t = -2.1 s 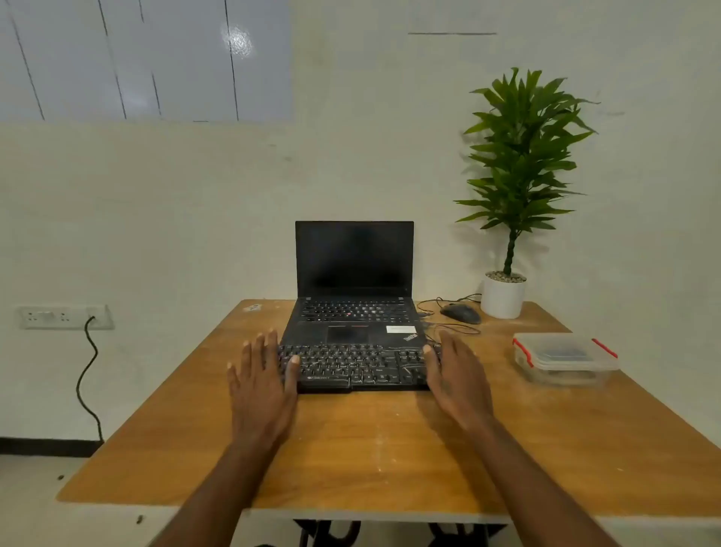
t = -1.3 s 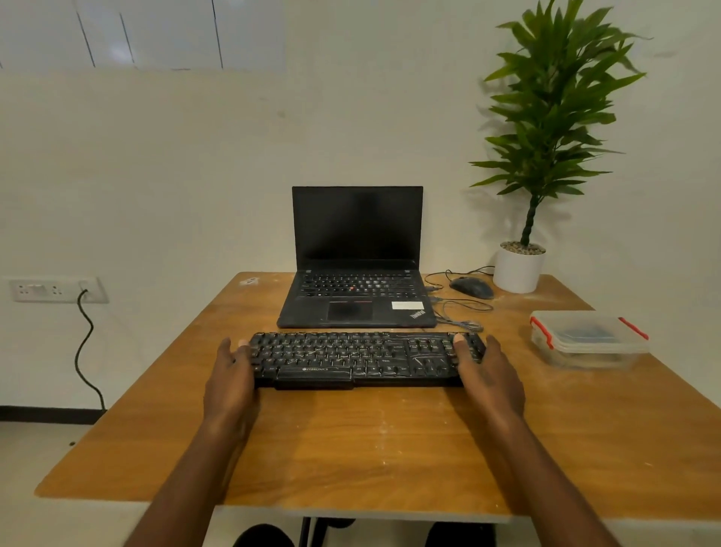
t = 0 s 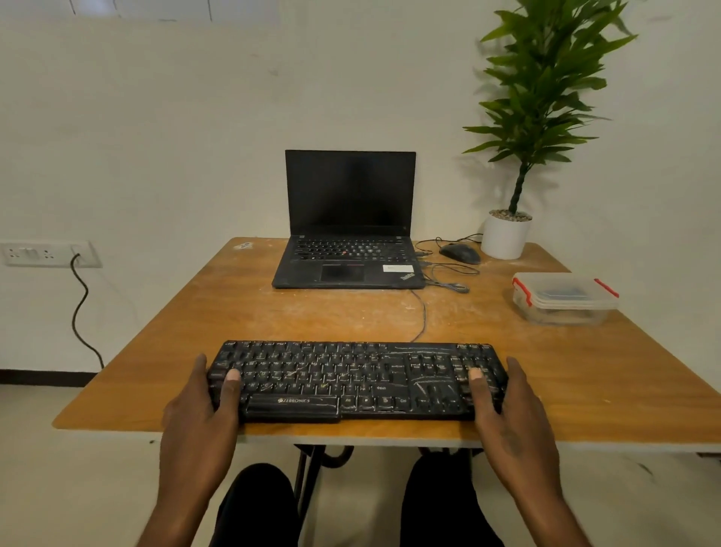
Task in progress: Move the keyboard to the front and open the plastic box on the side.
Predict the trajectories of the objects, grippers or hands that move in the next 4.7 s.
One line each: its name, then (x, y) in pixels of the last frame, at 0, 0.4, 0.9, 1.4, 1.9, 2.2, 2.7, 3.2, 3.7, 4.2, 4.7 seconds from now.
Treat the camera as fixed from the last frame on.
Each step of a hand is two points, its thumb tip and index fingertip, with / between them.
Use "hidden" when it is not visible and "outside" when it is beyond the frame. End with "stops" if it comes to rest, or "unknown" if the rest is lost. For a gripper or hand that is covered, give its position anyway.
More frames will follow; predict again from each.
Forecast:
clear plastic box with red latches: (563, 307) (563, 307) (563, 307) (562, 302) (601, 329) (612, 374) (620, 382) (626, 380) (619, 380) stops
translucent plastic lid: (564, 290) (564, 290) (564, 290) (562, 284) (600, 310) (609, 353) (617, 362) (620, 364) (617, 357) (563, 296) (548, 318)
black cleaning brush: hidden hidden hidden hidden (604, 318) (616, 362) (624, 370) stops
left hand: (229, 368)/(200, 350) (355, 305)/(317, 276) (524, 275)/(490, 252) (547, 289)/(516, 274) (569, 295)/(553, 290) (566, 335)/(548, 332) (557, 347)/(551, 336) (550, 352)/(542, 335) (565, 338)/(559, 356) (519, 285)/(508, 299) (506, 306)/(493, 313)
right hand: (478, 368)/(508, 350) (486, 327)/(511, 310) (546, 278)/(568, 265) (593, 279)/(603, 281) (666, 300)/(650, 301) (683, 346)/(666, 343) (689, 358)/(677, 356) (710, 359)/(688, 364) (700, 350)/(694, 351) (632, 303)/(622, 311) (605, 317)/(603, 317)

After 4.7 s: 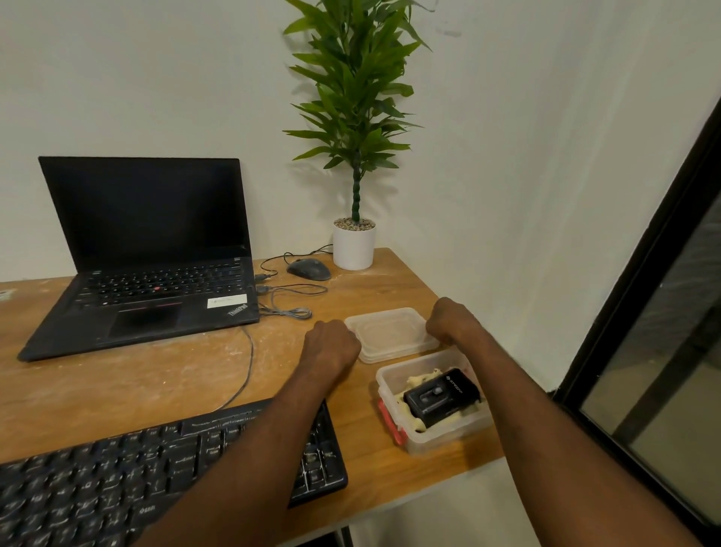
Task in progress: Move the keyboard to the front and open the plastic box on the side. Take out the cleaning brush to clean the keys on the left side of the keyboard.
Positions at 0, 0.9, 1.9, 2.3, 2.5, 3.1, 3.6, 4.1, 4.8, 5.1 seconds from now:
translucent plastic lid: (391, 334) (391, 317) stops
black cleaning brush: (440, 397) (441, 400) (420, 344) (333, 365) (270, 385) outside outside outside outside outside
left hand: (345, 331)/(337, 338) (433, 404)/(406, 370) (423, 364)/(397, 314) (340, 395)/(314, 339) (279, 420)/(250, 360) (35, 515)/outside outside outside outside outside
right hand: (437, 326)/(436, 325) (454, 366)/(461, 369) (431, 333)/(433, 315) (333, 358)/(353, 323) (267, 384)/(294, 339) outside outside outside outside outside

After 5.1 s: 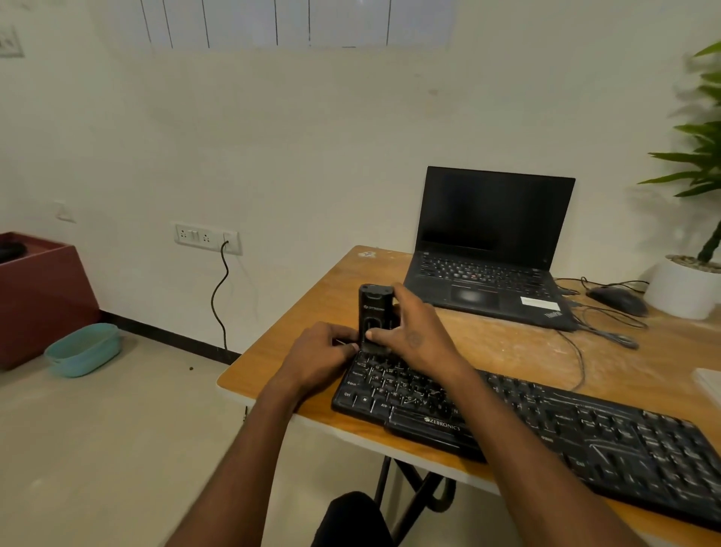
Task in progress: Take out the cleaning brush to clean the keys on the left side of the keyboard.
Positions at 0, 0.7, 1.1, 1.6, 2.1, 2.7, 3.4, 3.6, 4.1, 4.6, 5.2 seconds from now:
black cleaning brush: (375, 317) (383, 316) (366, 315) (369, 320) (377, 331) (367, 334) (371, 345) (411, 355) (389, 359) (367, 367) (393, 370)
left hand: (356, 345)/(368, 350) (353, 353)/(355, 320) (354, 352)/(363, 325) (355, 356)/(361, 327) (357, 357)/(364, 330) (351, 361)/(365, 340) (351, 362)/(363, 339) (349, 358)/(361, 333) (350, 359)/(362, 334) (352, 356)/(364, 344) (358, 353)/(368, 339)
right hand: (366, 332)/(378, 298) (378, 334)/(378, 281) (359, 332)/(359, 281) (363, 338)/(364, 286) (368, 352)/(369, 296) (360, 355)/(360, 298) (364, 366)/(364, 307) (401, 377)/(405, 314) (380, 383)/(383, 321) (357, 390)/(357, 324) (382, 394)/(387, 328)

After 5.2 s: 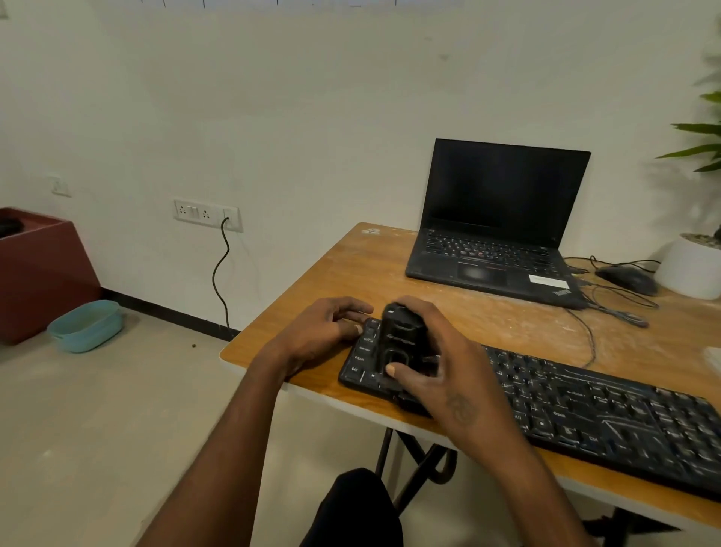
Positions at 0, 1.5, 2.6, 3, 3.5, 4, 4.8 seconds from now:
black cleaning brush: (401, 342) (375, 299) (383, 290) (404, 295) (425, 299) (421, 302) (370, 319)
right hand: (389, 366)/(395, 299) (367, 317)/(370, 260) (376, 307)/(391, 271) (395, 314)/(408, 261) (419, 317)/(427, 263) (410, 321)/(422, 267) (367, 339)/(372, 276)

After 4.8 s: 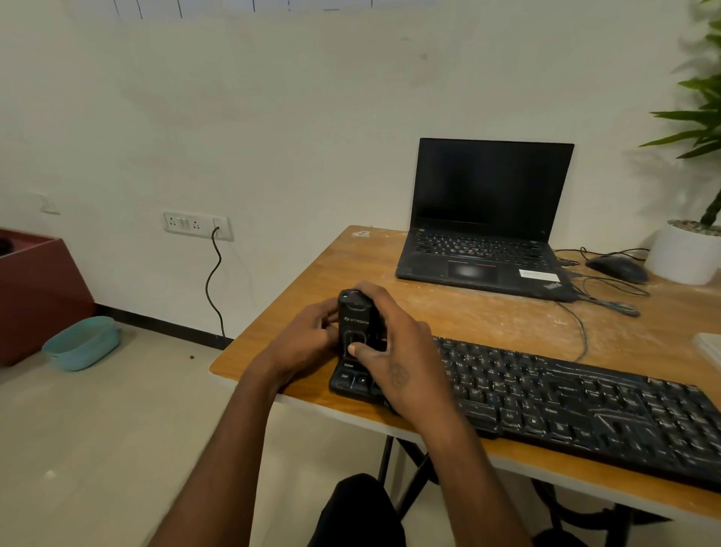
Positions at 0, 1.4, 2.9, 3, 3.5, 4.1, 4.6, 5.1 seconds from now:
black cleaning brush: (357, 325) (425, 343) (402, 345) (385, 342) (396, 333) (409, 318) (403, 309) (390, 305)
left hand: (349, 341)/(363, 319) (357, 328)/(367, 301) (365, 404)/(376, 308) stops
right hand: (355, 345)/(356, 281) (413, 370)/(422, 303) (394, 365)/(397, 299) (383, 359)/(383, 294) (391, 351)/(394, 288) (401, 338)/(405, 278) (394, 327)/(409, 260) (385, 323)/(396, 297)

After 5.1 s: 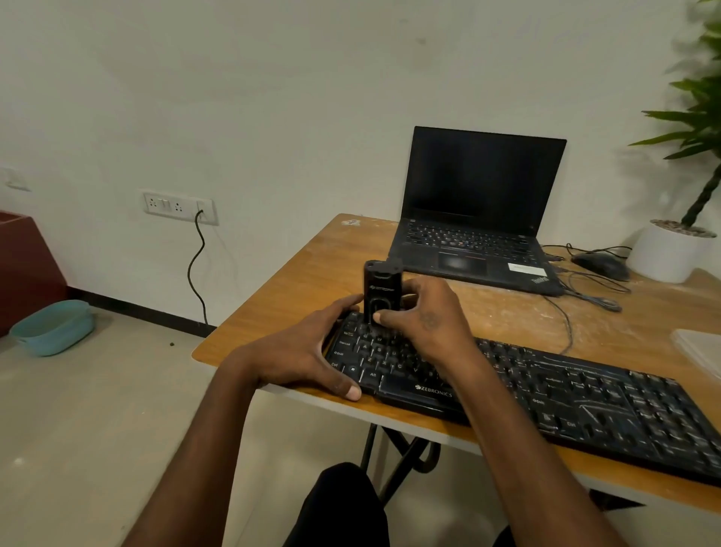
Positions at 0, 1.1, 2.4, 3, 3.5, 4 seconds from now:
black cleaning brush: (382, 294) (376, 290) (433, 314) (445, 326) (441, 332) (449, 342)
right hand: (377, 312)/(388, 286) (370, 307)/(375, 277) (419, 335)/(430, 295) (427, 347)/(442, 313) (422, 354)/(435, 319) (431, 365)/(441, 321)

